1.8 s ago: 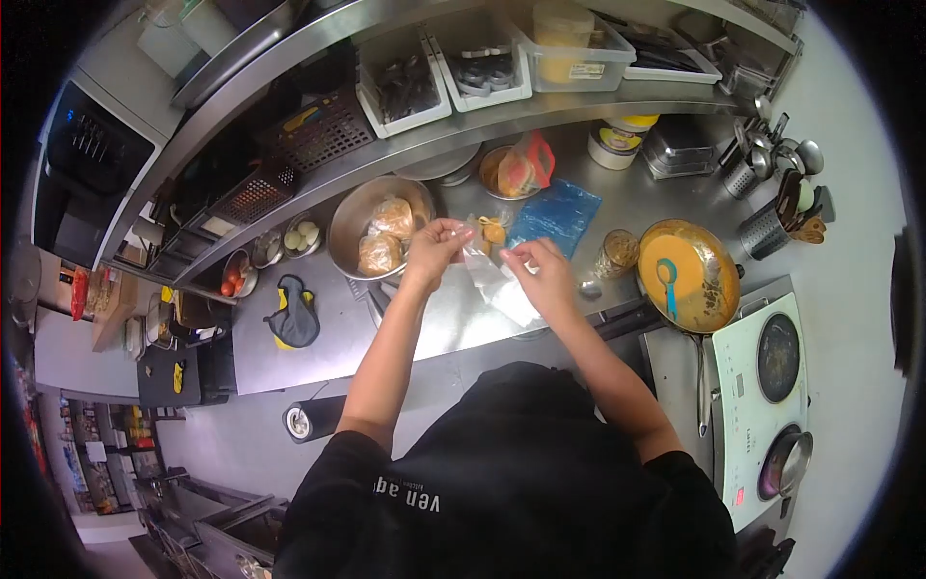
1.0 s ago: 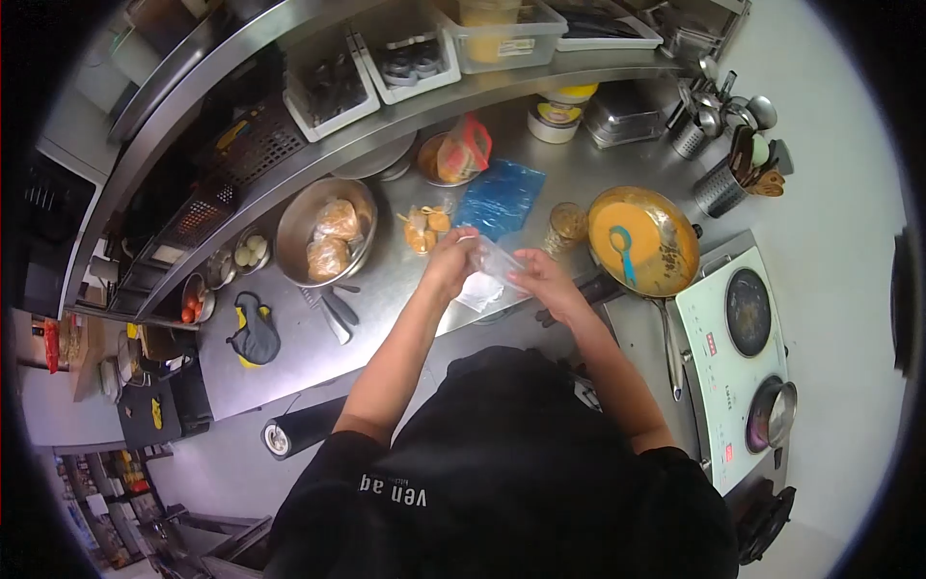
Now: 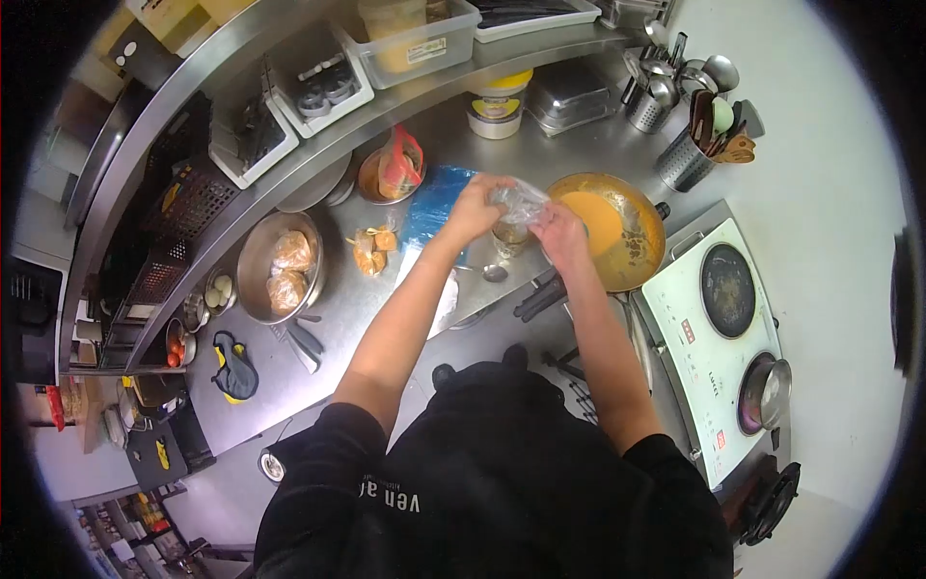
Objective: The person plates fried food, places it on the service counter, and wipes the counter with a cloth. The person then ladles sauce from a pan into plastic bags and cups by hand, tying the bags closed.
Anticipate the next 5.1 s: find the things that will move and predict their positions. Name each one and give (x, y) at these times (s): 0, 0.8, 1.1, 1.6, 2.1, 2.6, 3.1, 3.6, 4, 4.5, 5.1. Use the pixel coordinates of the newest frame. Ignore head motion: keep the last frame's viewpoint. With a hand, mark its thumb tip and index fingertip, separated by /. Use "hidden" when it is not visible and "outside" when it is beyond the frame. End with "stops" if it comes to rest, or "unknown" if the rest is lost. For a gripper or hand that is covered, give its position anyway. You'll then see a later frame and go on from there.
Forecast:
clear plastic bag: (518, 203) (518, 217) (514, 220) stops
blue plastic scoop: (581, 242) (581, 242) (581, 242) (581, 242) (581, 242) (581, 242) (581, 242) (589, 224) (593, 201) (573, 241) (579, 226)
left hand: (499, 209)/(510, 185) (506, 205)/(511, 197) (503, 200)/(510, 201) (481, 224)/(480, 215) (505, 233)/(508, 225) (495, 254)/(502, 243) (509, 232)/(505, 220) (499, 247)/(481, 214) (508, 253)/(484, 216) (515, 250)/(487, 210) (534, 279)/(515, 278)
right hand: (550, 201)/(545, 202) (540, 223)/(537, 218) (541, 224)/(537, 215) (531, 251)/(534, 235) (535, 239)/(536, 237) (530, 245)/(533, 245) (594, 249)/(598, 252) (610, 227)/(611, 227) (618, 220)/(617, 217) (593, 245)/(584, 251) (599, 235)/(593, 241)

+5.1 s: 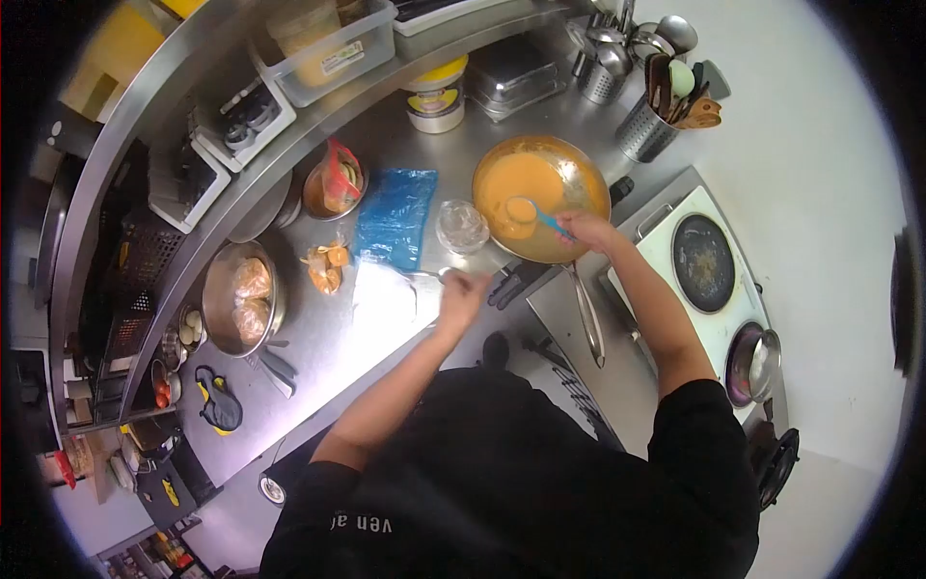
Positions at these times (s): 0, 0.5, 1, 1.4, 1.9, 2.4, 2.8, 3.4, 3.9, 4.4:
blue plastic scoop: (535, 214) (550, 197) (559, 192) (565, 187) (561, 201) (564, 215) (558, 209) (549, 208) (524, 195) (473, 210)
frying pan of orange sauce: (541, 198) (542, 197) (543, 198) (553, 198) (563, 216) stops
left hand: (489, 279)/(470, 279) (608, 302)/(603, 305) (614, 293)/(609, 299) (633, 284)/(633, 288) (636, 319)/(637, 323) (634, 334)/(631, 342) (604, 322)/(604, 322) (513, 276)/(500, 272) (477, 252)/(427, 200) (476, 252)/(433, 206)
right hand: (556, 222)/(550, 229) (571, 207)/(562, 213) (583, 203)/(574, 207) (590, 196)/(580, 200) (584, 209)/(574, 213) (585, 222)/(576, 227) (580, 215)/(571, 221) (569, 214)/(561, 219) (552, 207)/(543, 210) (503, 228)/(501, 218)

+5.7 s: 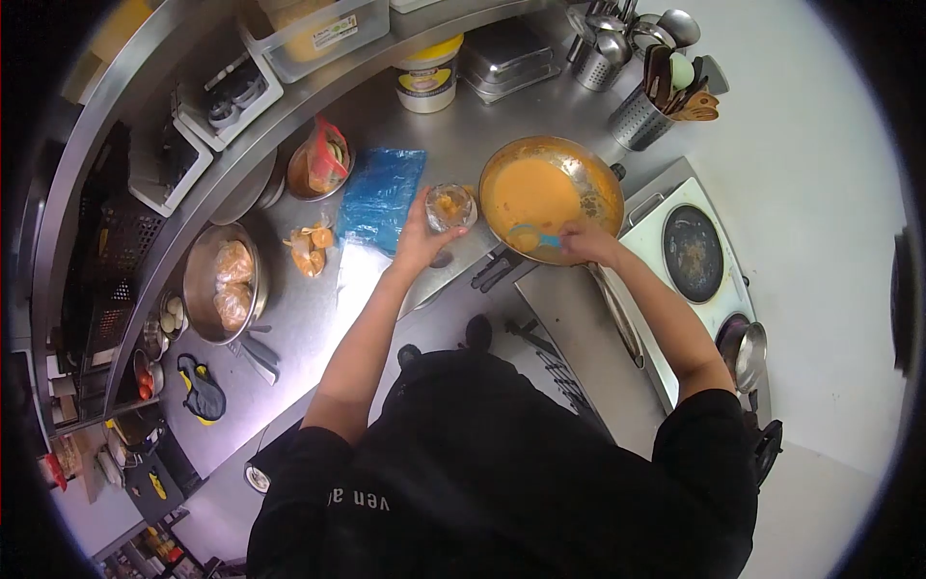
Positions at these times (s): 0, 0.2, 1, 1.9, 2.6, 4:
blue plastic scoop: (538, 237) (539, 206) (525, 201) (521, 171) (535, 185) (535, 217)
right hand: (566, 245)/(563, 243) (559, 220)/(557, 220) (550, 211)/(544, 213) (543, 183)/(537, 182) (557, 193)/(553, 195) (551, 236)/(553, 234)

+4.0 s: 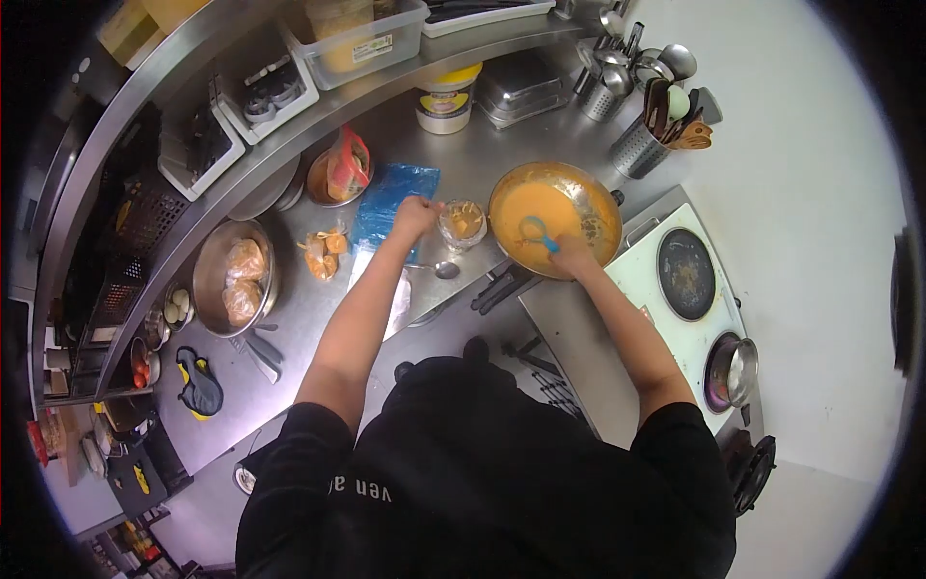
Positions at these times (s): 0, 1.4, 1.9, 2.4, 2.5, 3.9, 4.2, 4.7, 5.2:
clear plastic bag: (462, 221) (423, 211) (307, 232) (275, 266) (279, 266) (291, 286) (296, 291) (291, 310) (285, 304)
left hand: (439, 206)/(435, 213) (416, 125)/(418, 115) (355, 243)/(295, 166) (303, 219)/(318, 225) (297, 215)/(316, 229) (312, 255)/(308, 223) (241, 243)/(303, 233) (341, 258)/(336, 240) (278, 257)/(308, 228)
right hand: (553, 253)/(556, 251) (399, 165)/(388, 132) (228, 186)/(249, 157) (163, 209)/(196, 164) (160, 202)/(192, 161) (253, 244)/(222, 220) (256, 253)/(197, 238) (226, 249)/(169, 237) (261, 245)/(209, 224)

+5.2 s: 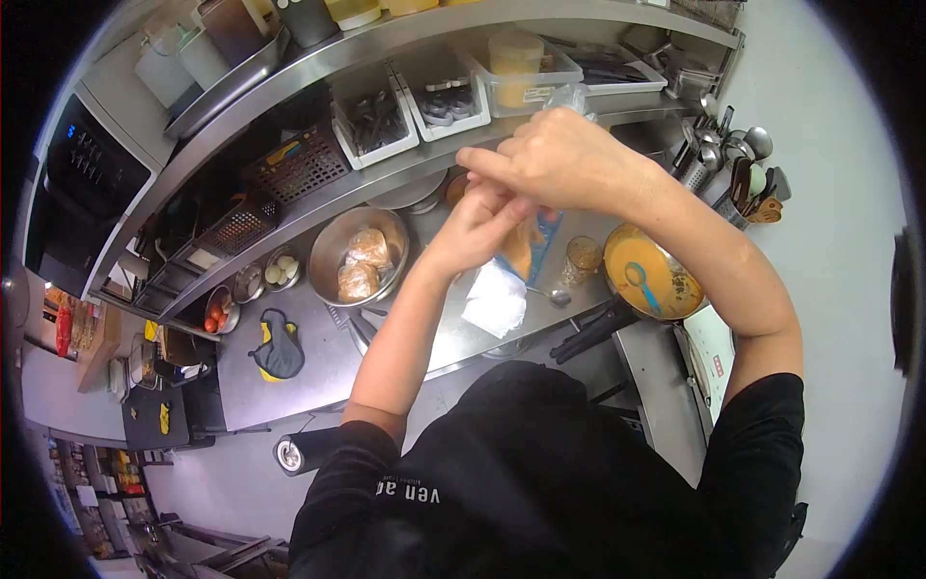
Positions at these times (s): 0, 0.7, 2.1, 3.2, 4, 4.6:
clear plastic bag: (519, 239) (526, 260) (450, 334) (429, 334) (432, 320) (439, 272)
left hand: (535, 201)/(546, 194) (517, 246)/(525, 255) (445, 328)/(447, 328) (438, 332)/(423, 327) (430, 318)/(428, 309) (501, 301)/(490, 291)
right hand: (516, 191)/(484, 159) (527, 186)/(525, 159) (461, 337)/(458, 339) (446, 339)/(441, 330) (438, 331)/(443, 326) (516, 273)/(524, 271)

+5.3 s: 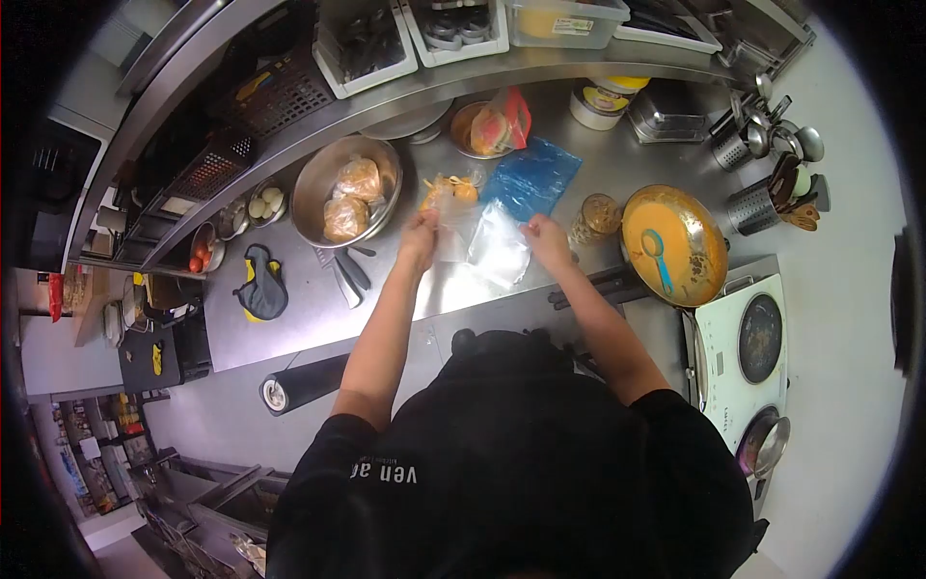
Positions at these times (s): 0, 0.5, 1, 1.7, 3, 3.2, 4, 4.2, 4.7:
clear plastic bag: (457, 229) (445, 216) (465, 239) (604, 213) (604, 213) (605, 209) (600, 215) stops
left hand: (440, 211)/(442, 215) (419, 205)/(422, 201) (473, 198)/(470, 197) (593, 204)/(592, 187) (597, 198)/(592, 186) (589, 193)/(591, 186) (580, 200)/(580, 197) (576, 206)/(575, 200) (569, 213)/(573, 199)
right hand: (519, 233)/(532, 232) (482, 216)/(494, 203) (491, 222)/(497, 198) (635, 213)/(632, 209) (623, 210)/(620, 215) (630, 205)/(636, 203) (628, 220)/(628, 216) (630, 233)/(634, 226) (612, 243)/(614, 244)

